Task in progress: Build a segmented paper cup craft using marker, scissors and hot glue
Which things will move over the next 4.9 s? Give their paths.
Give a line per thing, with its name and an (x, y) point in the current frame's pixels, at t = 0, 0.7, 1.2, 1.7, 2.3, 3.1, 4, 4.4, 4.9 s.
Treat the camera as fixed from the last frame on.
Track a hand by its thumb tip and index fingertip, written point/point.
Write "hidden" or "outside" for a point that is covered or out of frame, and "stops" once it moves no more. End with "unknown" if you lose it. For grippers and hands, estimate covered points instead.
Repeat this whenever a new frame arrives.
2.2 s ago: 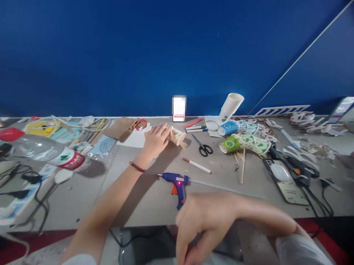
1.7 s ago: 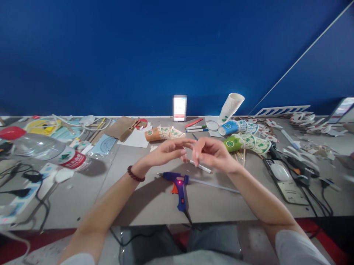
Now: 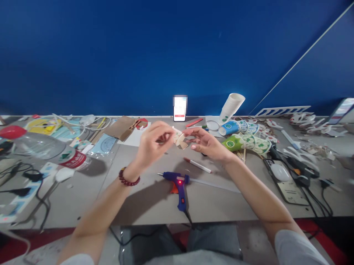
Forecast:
long translucent glue stick: (221, 187) (221, 187) (221, 187) (222, 187) (222, 187) (220, 185) (221, 186) (222, 190) (238, 188)
left hand: (173, 135)/(174, 137) (101, 117)/(102, 116) (179, 181)/(181, 168) (183, 198)/(180, 175) (184, 191)/(179, 175) (182, 192)/(172, 179) (183, 191)/(172, 179) (182, 190)/(173, 179) (181, 187)/(172, 179)
right hand: (191, 146)/(186, 134) (200, 136)/(202, 147) (196, 181)/(195, 176) (197, 181)/(197, 181) (197, 181)/(197, 181) (193, 179)/(194, 181) (193, 178)/(192, 181) (192, 177)/(192, 182) (195, 172)/(193, 173)

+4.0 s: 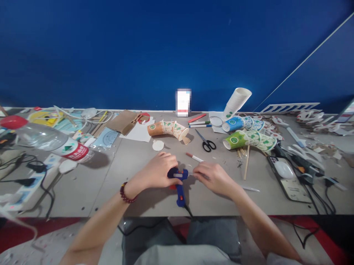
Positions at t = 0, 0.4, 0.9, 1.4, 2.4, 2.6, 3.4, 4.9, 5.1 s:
blue hot glue gun: (179, 179) (179, 179) (179, 178) (177, 179) (177, 179) (177, 179) (175, 180) (170, 181) (170, 181)
long translucent glue stick: (223, 182) (224, 185) (242, 183) (242, 183) (242, 183) (242, 183) (221, 184) (213, 183) (213, 183)
white round paper cup bottom: (158, 145) (158, 145) (158, 145) (158, 145) (158, 144) (157, 144) (154, 143) (177, 160) (176, 159)
left hand: (185, 185)/(174, 174) (185, 185)/(175, 174) (183, 181)/(174, 173) (181, 171)/(176, 164) (162, 147)/(160, 139) (160, 147)/(160, 141) (147, 143)/(152, 138) (179, 170)/(181, 153) (176, 167)/(179, 151)
right hand: (195, 173)/(194, 176) (194, 172)/(194, 177) (198, 167)/(195, 168) (200, 165)/(197, 168) (201, 163)/(198, 164) (200, 163)/(196, 163) (176, 193)/(182, 201) (183, 151)/(183, 156) (185, 149)/(183, 155)

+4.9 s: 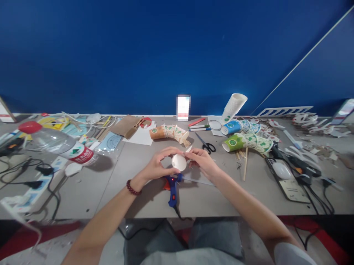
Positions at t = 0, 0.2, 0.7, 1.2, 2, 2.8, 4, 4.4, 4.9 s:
white round paper cup bottom: (179, 162) (177, 160) (173, 153) (171, 151) (168, 147) (173, 151) (173, 151) (173, 151) (154, 139)
black-handled scissors: (206, 145) (206, 145) (204, 146) (207, 145) (205, 151) (196, 159) (196, 160) (196, 159) (199, 154)
left hand: (181, 171)/(182, 155) (178, 169)/(180, 153) (174, 158)/(170, 148) (172, 155)/(166, 145) (168, 151)/(163, 142) (173, 157)/(167, 147) (174, 157)/(168, 147) (173, 156)/(168, 146) (160, 142)/(154, 137)
right hand: (184, 153)/(184, 158) (186, 151)/(184, 157) (199, 151)/(199, 151) (210, 149)/(210, 147) (203, 156)/(203, 153) (196, 162)/(195, 162) (197, 163)/(196, 165) (197, 163)/(196, 165) (197, 157)/(198, 159)

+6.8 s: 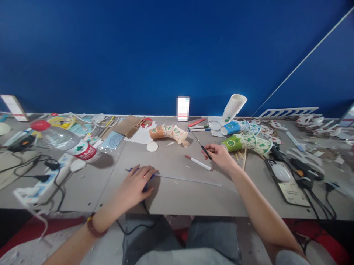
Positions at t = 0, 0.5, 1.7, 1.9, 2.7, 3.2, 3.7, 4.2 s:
blue hot glue gun: (145, 180) (123, 176) (122, 173) stops
long translucent glue stick: (187, 180) (165, 175) (168, 170) stops
black-handled scissors: (204, 149) (202, 150) (200, 151) (199, 151) (202, 147) (209, 144) (213, 141) (202, 149)
small white paper strip: (171, 144) (171, 144) (172, 142) (173, 142) (194, 154) (198, 148) (202, 144) (193, 153)
left hand: (149, 186)/(156, 172) (131, 179)/(136, 166) (170, 144)/(170, 147) (170, 144)/(170, 148) (189, 156)/(189, 159) (175, 148)/(178, 152) (179, 147)/(181, 145) (191, 152)/(189, 156)
right hand: (201, 151)/(201, 152) (199, 151)/(200, 154) (197, 153)/(199, 155) (197, 153)/(198, 155) (195, 155)/(201, 151) (200, 149)/(207, 146) (204, 145)/(211, 145) (194, 154)/(202, 149)

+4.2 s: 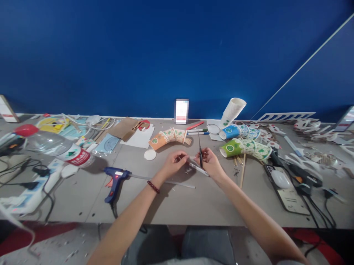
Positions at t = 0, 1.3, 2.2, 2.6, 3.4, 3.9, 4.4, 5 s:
black-handled scissors: (200, 154) (198, 161) (199, 161) (199, 161) (199, 161) (198, 161) (198, 161) (198, 158)
small white paper strip: (191, 158) (186, 148) (187, 150) (188, 149) (188, 150) (187, 150) (187, 149) (179, 150)
left hand: (189, 157)/(188, 161) (181, 148)/(182, 151) (182, 150)/(183, 152) (182, 149)/(184, 152) (182, 149)/(183, 152) (182, 149)/(182, 153) (182, 149)/(183, 153) (178, 149)/(178, 152)
right hand: (193, 159)/(201, 154) (194, 167)/(199, 165) (194, 166)/(200, 166) (193, 166)/(199, 165) (193, 166)/(199, 166) (193, 166)/(200, 166) (193, 165)/(200, 166) (193, 162)/(199, 164)

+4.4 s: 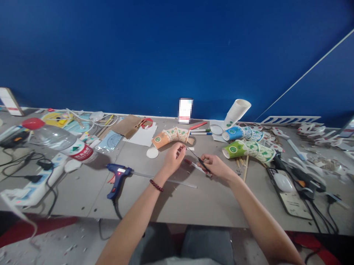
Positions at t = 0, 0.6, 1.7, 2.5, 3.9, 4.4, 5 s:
black-handled scissors: (201, 161) (201, 158) (202, 155) (204, 156) (205, 160) (198, 151) (198, 151)
white marker with brown cap: (199, 169) (199, 169) (199, 169) (199, 169) (199, 169) (194, 166) (198, 157)
small white paper strip: (190, 149) (182, 149) hidden hidden (181, 149) hidden hidden
left hand: (184, 148)/(185, 152) (180, 148)/(180, 151) (176, 150)/(175, 154) (177, 151)/(177, 154) (181, 149)/(180, 151) (184, 157)/(185, 159) (185, 159)/(188, 153)
right hand: (195, 165)/(202, 166) (196, 162)/(201, 164) (201, 158)/(204, 160) (203, 161)/(208, 161) (208, 160)/(210, 161) (194, 167)/(194, 168) (201, 158)/(199, 160)

